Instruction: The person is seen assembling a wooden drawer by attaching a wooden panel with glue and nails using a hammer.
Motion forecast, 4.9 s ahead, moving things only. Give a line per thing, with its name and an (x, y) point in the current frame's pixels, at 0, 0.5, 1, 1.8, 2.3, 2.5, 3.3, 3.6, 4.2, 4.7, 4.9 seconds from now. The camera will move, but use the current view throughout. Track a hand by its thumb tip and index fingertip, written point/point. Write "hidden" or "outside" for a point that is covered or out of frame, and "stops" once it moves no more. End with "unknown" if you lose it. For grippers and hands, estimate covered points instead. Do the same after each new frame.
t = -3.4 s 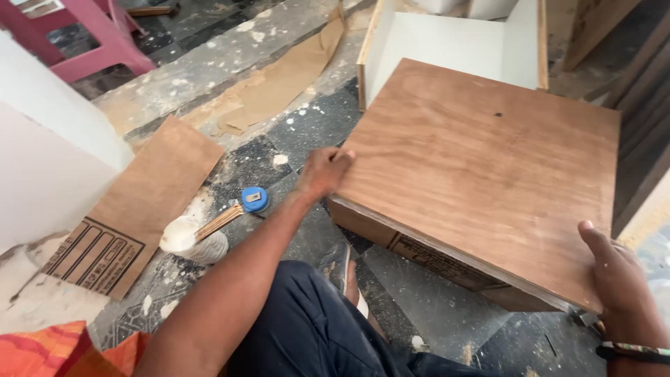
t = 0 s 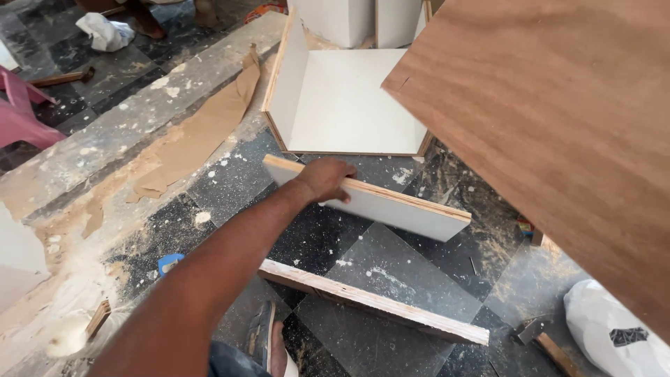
large brown plywood panel: hidden hidden (471, 203) (390, 211) (385, 208) (383, 209) (381, 206) (381, 205) (382, 218) stops
white laminated plywood strip: (368, 202) (364, 195) hidden hidden (272, 153) stops
left hand: (349, 208)/(350, 178) (347, 199)/(349, 163) (236, 175)/(282, 185) (253, 228)/(258, 229) (253, 228)/(255, 231) (254, 229)/(255, 231) (257, 228)/(255, 233) (258, 228)/(255, 234) (232, 271)/(232, 239) (241, 264)/(235, 250) (237, 261)/(232, 251)

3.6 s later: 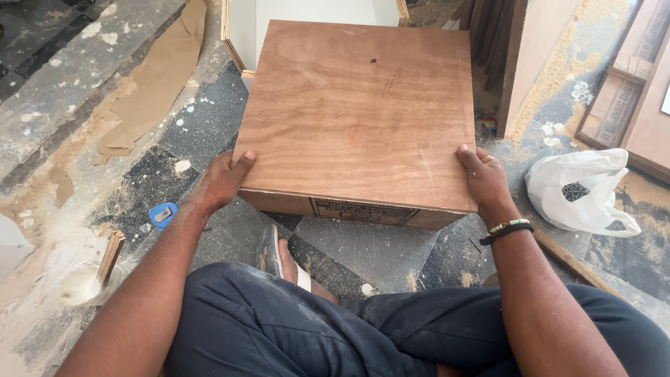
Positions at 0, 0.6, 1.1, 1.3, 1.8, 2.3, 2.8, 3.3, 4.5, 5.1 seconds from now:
large brown plywood panel: (360, 113) (362, 126) stops
left hand: (251, 151)/(247, 163) (235, 195)/(228, 169) (241, 190)/(232, 179) (237, 188)/(230, 181) (236, 188)/(229, 184) (237, 192)/(226, 184) (236, 191)/(227, 185) (236, 191)/(227, 186) (238, 190)/(228, 185) (239, 190)/(230, 180)
right hand: (462, 146)/(450, 149) (468, 158)/(464, 166) (472, 189)/(472, 202) (468, 188)/(469, 203) (468, 184)/(472, 200) stops

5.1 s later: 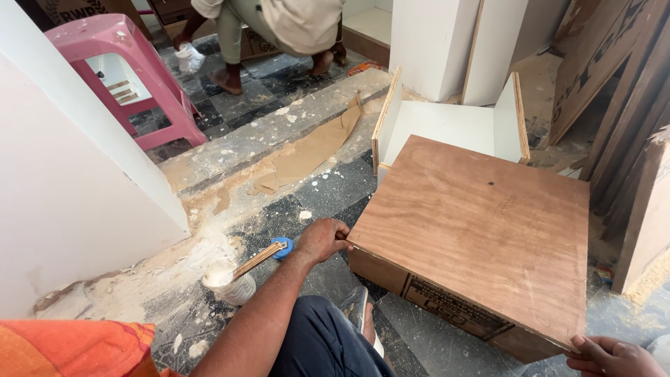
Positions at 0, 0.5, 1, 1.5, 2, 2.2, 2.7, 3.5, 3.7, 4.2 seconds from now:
right hand: (578, 334)/(581, 349) (578, 334)/(580, 349) (575, 334)/(575, 346) (574, 332)/(574, 345) (583, 342)/(574, 348) (581, 339)/(573, 345) (579, 344)/(588, 321) (574, 355)/(578, 315) stops

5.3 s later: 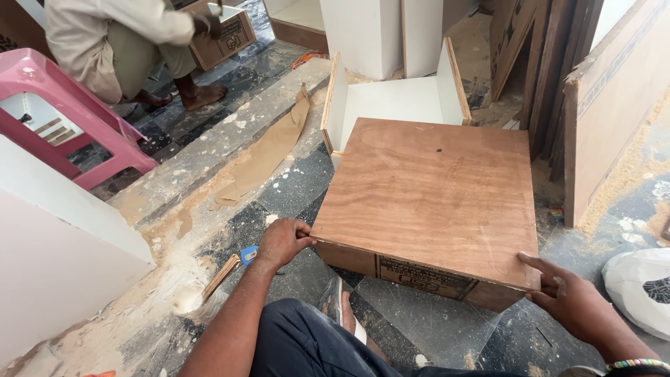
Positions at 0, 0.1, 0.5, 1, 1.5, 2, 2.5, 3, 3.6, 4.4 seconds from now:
large brown plywood panel: (431, 198) (432, 198) (432, 198) (432, 198) (421, 190) (421, 188) (422, 190) (420, 189) (422, 188) (424, 193)
left hand: (316, 243)/(310, 238) (316, 243)/(310, 238) (316, 243)/(310, 238) (316, 244)/(309, 237) (309, 244)/(307, 235) (310, 244)/(304, 236) (308, 244)/(303, 239) (308, 245)/(302, 239) (309, 245)/(304, 237) (350, 234)/(357, 242)
right hand: (523, 293)/(523, 258) (523, 293)/(522, 258) (524, 294)/(522, 258) (527, 295)/(523, 258) (525, 294)/(518, 257) (536, 269)/(530, 278) (533, 273)/(527, 283) (533, 272)/(527, 282) (537, 275)/(530, 281) (540, 344)/(548, 334)

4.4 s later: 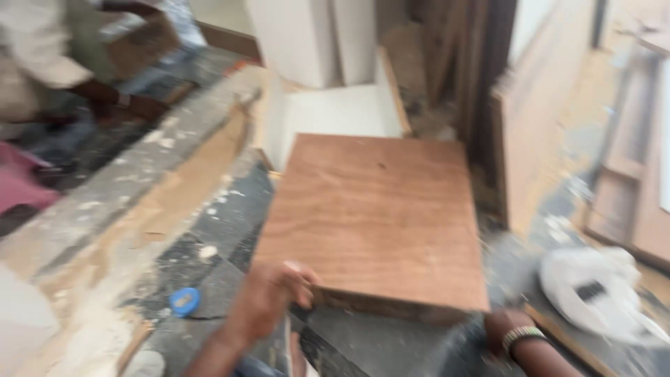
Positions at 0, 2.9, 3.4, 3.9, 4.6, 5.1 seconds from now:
wooden-handled hammer: (555, 337) hidden hidden (418, 288) (384, 258) (335, 269)
left hand: (297, 276)/(306, 283) (250, 263)/(250, 264) (249, 260)/(252, 257) (271, 263)/(269, 263) stops

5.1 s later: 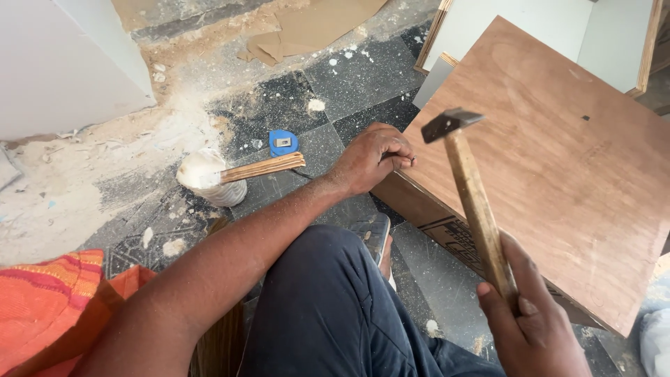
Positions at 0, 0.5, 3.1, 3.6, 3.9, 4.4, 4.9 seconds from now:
large brown plywood panel: (544, 168) (544, 168) (450, 141) (505, 167) (545, 195) (521, 183) (509, 180)
wooden-handled hammer: (476, 204) (499, 183) hidden hidden hidden (660, 362) (631, 364)
small dark nail: (412, 160) (410, 162) (399, 180) stops
left hand: (411, 163)/(407, 163) (410, 165)/(404, 162) (302, 150)/(299, 147) (353, 180)/(346, 165) (387, 197)/(380, 187) (444, 105)/(415, 124) (445, 117)/(425, 132)
right hand: (482, 286)/(502, 236) (495, 277)/(528, 228) unknown

